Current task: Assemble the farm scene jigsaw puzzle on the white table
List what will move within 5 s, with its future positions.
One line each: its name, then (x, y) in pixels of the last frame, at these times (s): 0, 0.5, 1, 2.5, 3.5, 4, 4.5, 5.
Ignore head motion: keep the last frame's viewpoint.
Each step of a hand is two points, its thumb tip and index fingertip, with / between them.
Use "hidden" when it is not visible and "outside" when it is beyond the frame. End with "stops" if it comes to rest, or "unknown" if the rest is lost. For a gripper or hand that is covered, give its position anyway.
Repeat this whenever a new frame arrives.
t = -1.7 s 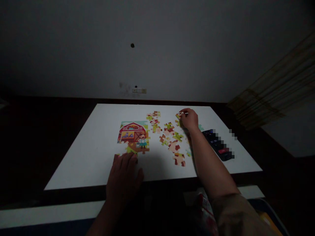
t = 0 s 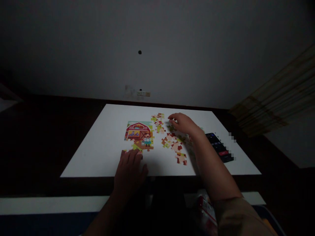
green and pink puzzle piece: (160, 130) (159, 128) hidden (134, 143) (130, 146) (134, 149) stops
red and pink patterned puzzle piece: (159, 123) (158, 124) (168, 118) (169, 122) stops
left hand: (143, 164)/(146, 157) (142, 165)/(143, 157) (142, 165)/(143, 156) (139, 175)/(141, 161) (132, 178)/(134, 162) (131, 165)/(131, 151) (134, 161)/(134, 150) (135, 160)/(135, 148)
right hand: (171, 121)/(168, 119) (159, 128)/(161, 125) (168, 116)/(168, 117) (136, 144)/(130, 139) (134, 143)/(129, 141) (138, 157)/(134, 150) (139, 157)/(135, 150) (164, 152)/(159, 145)

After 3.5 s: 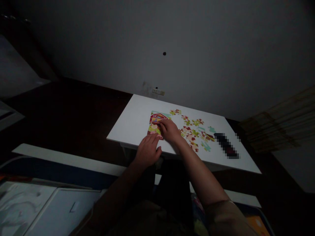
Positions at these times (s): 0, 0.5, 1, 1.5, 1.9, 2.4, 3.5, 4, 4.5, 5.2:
brown and green puzzle piece: (183, 133) (183, 133) (183, 133) (182, 133) (182, 132) (180, 135) stops
left hand: (160, 147)/(162, 136) (159, 139)/(159, 129) (161, 137)/(160, 129) (162, 136)/(161, 128) (156, 135)/(159, 130) (157, 135)/(159, 130) (160, 134)/(161, 129) stops
right hand: (162, 124)/(157, 122) (163, 136)/(159, 130) (164, 135)/(160, 130) (184, 135)/(179, 130) (184, 135)/(186, 131) (184, 138)/(185, 131) (182, 141)/(182, 139) (179, 146)/(177, 145) (180, 146)/(177, 146) (179, 148)/(178, 150)

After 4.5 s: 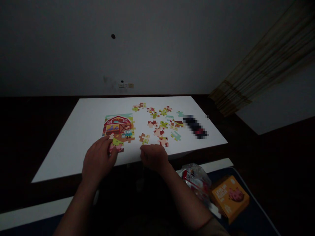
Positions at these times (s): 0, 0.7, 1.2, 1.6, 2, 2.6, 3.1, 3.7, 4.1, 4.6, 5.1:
right hand: (144, 152)/(143, 152) (142, 156)/(144, 157) (143, 155)/(144, 157) (143, 154)/(144, 156) (142, 155)/(144, 157) (143, 155)/(145, 157) (143, 154)/(145, 157) (143, 154)/(145, 157) (143, 155)/(143, 156) (142, 154)/(143, 156) (154, 158)/(153, 159)

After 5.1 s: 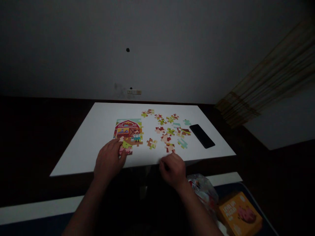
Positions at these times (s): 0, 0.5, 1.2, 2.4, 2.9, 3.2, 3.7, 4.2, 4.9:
right hand: (162, 163)/(161, 164) (174, 163)/(172, 158) (202, 145)/(205, 138) (192, 142)/(191, 140) (184, 143)/(181, 142) stops

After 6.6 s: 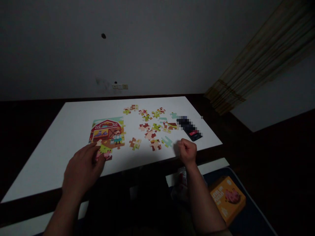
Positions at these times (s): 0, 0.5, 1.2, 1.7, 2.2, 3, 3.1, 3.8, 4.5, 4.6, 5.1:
right hand: (180, 143)/(186, 152) (177, 144)/(183, 152) (174, 141)/(172, 149) (177, 144)/(174, 154) (175, 145)/(173, 153) (178, 148)/(175, 151) (179, 149)/(177, 153) (175, 145)/(171, 146) (142, 131)/(142, 128) (142, 131)/(141, 128) (142, 112)/(140, 111)

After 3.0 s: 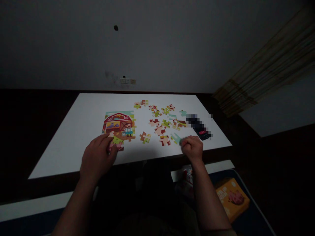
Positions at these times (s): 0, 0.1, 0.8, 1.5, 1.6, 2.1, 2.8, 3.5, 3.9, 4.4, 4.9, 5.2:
right hand: (188, 145)/(184, 147) (188, 146)/(186, 149) (185, 142)/(181, 142) (152, 126)/(152, 123) (152, 126)/(152, 122) (152, 107)/(151, 106) (158, 121)/(155, 116) (172, 142)/(168, 137) (173, 141)/(169, 135) (145, 154)/(142, 141) (168, 158)/(163, 150) (161, 159)/(155, 151)

